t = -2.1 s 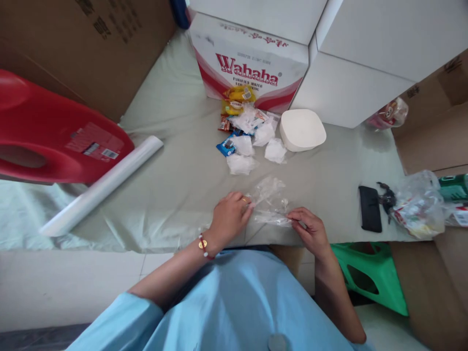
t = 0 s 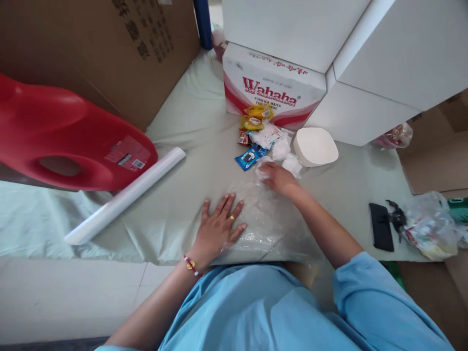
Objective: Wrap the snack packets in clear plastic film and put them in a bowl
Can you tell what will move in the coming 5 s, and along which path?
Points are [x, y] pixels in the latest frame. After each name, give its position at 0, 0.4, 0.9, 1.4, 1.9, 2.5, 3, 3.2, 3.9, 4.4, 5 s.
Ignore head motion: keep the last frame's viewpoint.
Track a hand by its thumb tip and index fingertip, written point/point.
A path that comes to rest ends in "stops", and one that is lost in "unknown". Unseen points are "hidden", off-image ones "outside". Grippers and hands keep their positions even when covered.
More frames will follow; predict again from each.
clear plastic film sheet: [267, 222] [267, 222] [267, 222] [267, 222] [267, 222] [267, 222] [267, 222] [267, 222] [268, 218] [267, 211] [265, 210]
yellow snack packet: [259, 112] [259, 112] [259, 112] [256, 111] [265, 187] [264, 207] [267, 216] stops
crumpled plastic film wad: [263, 173] [281, 172] [291, 172] stops
left hand: [242, 224]/[243, 203] [242, 224]/[243, 202] [242, 224]/[243, 204] [242, 223]/[244, 203] [245, 223]/[243, 200] [248, 230]/[242, 199] [240, 227]/[238, 200] [218, 230]/[234, 215] [232, 249]/[242, 230] [229, 223]/[232, 228] [234, 207]/[241, 202]
right hand: [264, 181]/[258, 170] [280, 160]/[283, 145] [281, 153]/[280, 149] [264, 119]/[267, 105] [275, 186]/[278, 189] [269, 215]/[262, 202] [275, 228]/[271, 212] [288, 246]/[286, 220] [290, 241]/[287, 234] [297, 221]/[297, 224] [277, 192]/[271, 185]

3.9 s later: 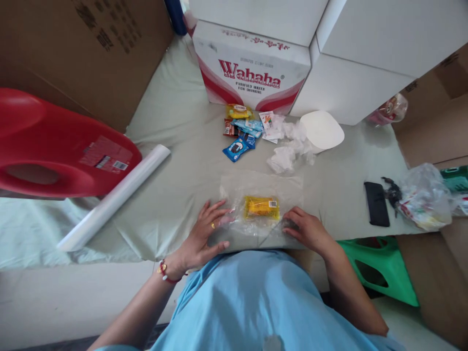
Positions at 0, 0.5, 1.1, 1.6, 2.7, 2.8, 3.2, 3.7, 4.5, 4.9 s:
clear plastic film sheet: [260, 207] [258, 200] [255, 199] [258, 196] [277, 207] [278, 206] [269, 207] [246, 198] [255, 207] [316, 154]
yellow snack packet: [262, 208] [262, 208] [262, 208] [264, 204] [257, 201] [255, 198] [258, 202] [246, 198] [256, 207] [316, 154]
left hand: [227, 240]/[235, 221] [221, 215]/[225, 220] [222, 198]/[229, 193] [256, 205]/[258, 202] [256, 209]/[258, 212] [265, 214]/[269, 210] [259, 224]/[267, 203] [257, 230]/[264, 215] [257, 207]/[256, 200] [243, 208]/[246, 205]
right hand: [286, 228]/[282, 221] [290, 207]/[290, 210] [269, 180]/[262, 174] [261, 186]/[259, 188] [262, 223]/[248, 215] [263, 229]/[251, 223] [288, 216]/[290, 215] [252, 193]/[250, 194] [261, 200]/[254, 197] [316, 157]/[316, 149]

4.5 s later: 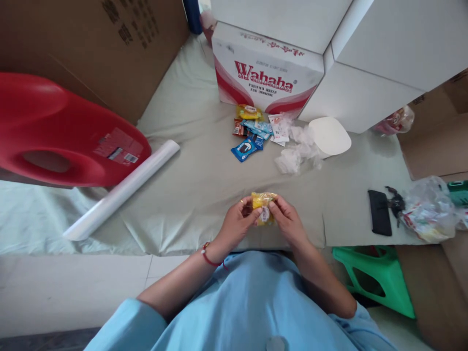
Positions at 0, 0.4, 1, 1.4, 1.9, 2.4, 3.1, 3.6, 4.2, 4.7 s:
clear plastic film sheet: [264, 208] [324, 160] [339, 146] [347, 139] stops
yellow snack packet: [264, 208] [324, 160] [339, 146] [347, 139] stops
white plastic bowl: [330, 137] [330, 137] [330, 137] [329, 136] [338, 141] [349, 139] [352, 141] stops
clear plastic film sheet: hidden hidden hidden hidden hidden hidden [288, 119] [283, 204] [274, 208] [273, 202]
left hand: [263, 207]/[261, 201] [249, 208]/[251, 205] [183, 225]/[188, 221] [185, 226]/[189, 221] [185, 225]/[189, 221] [184, 224]/[188, 221] [183, 224]/[188, 223] [271, 207]/[265, 196] [262, 191]/[254, 203] [273, 210]/[260, 199]
right hand: [268, 201]/[260, 198] [324, 161]/[324, 154] unknown

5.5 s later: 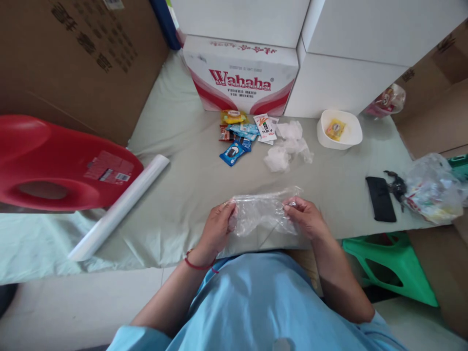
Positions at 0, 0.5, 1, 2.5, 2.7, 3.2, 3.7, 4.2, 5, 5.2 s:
clear plastic film sheet: [265, 213] [264, 212] [264, 208] [241, 218] [247, 224] [249, 211] [238, 210] stops
crumpled plastic film wad: [277, 158] [277, 158] [277, 158] [277, 158] [277, 158] [277, 158] [277, 158] [281, 150] [296, 129] [296, 129]
left hand: [236, 200]/[233, 217] [227, 205]/[220, 223] [209, 194]/[208, 189] [211, 221]/[220, 218] [238, 215]/[247, 203] [239, 208]/[238, 189] [223, 218]/[223, 199] [223, 218]/[224, 200] [226, 213]/[225, 195] [224, 212]/[225, 193]
right hand: [286, 206]/[285, 203] [301, 195]/[298, 200] [310, 187]/[306, 182] [267, 225]/[264, 203] [271, 206]/[271, 210] [272, 218]/[266, 210] [306, 167]/[318, 152] [281, 160]/[279, 150] [243, 232]/[235, 212] [288, 207]/[287, 190]

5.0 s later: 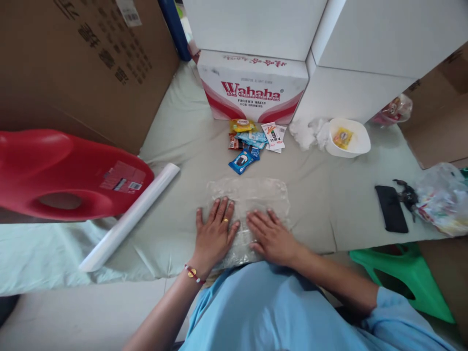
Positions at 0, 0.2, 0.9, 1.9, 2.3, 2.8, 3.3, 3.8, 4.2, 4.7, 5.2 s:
clear plastic film sheet: [247, 216] [247, 216] [247, 216] [254, 216] [253, 218] [253, 216] [254, 215] [254, 214] [255, 216] [256, 213] [256, 211]
left hand: [236, 222]/[235, 203] [234, 220]/[234, 201] [228, 209]/[227, 191] [232, 212]/[227, 193] [232, 213]/[227, 194] [231, 214]/[227, 196] [232, 215]/[229, 195] [232, 215]/[229, 196] [234, 214]/[229, 193] [233, 208]/[228, 189] [235, 214]/[233, 194]
right hand: [253, 241]/[245, 220] [297, 215]/[296, 198] [320, 217]/[316, 209] [275, 169]/[279, 164] [269, 157]/[273, 171] [261, 173]/[268, 168] [264, 171]/[265, 163] [267, 165]/[271, 162] [282, 157]/[285, 155] [294, 253]/[285, 234] [298, 235]/[287, 232]

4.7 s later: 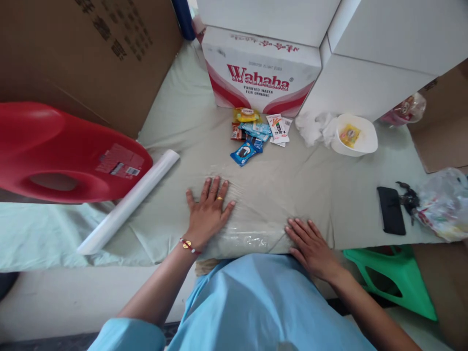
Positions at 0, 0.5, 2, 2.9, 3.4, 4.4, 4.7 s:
yellow snack packet: [246, 115] [246, 115] [252, 205] [263, 182] [254, 194] [252, 201] [252, 202]
right hand: [290, 248]/[283, 229] [296, 231]/[285, 228] [261, 213]/[253, 196] [269, 180]/[261, 178] [261, 204]/[253, 187] [260, 207]/[250, 196] [259, 210]/[251, 196]

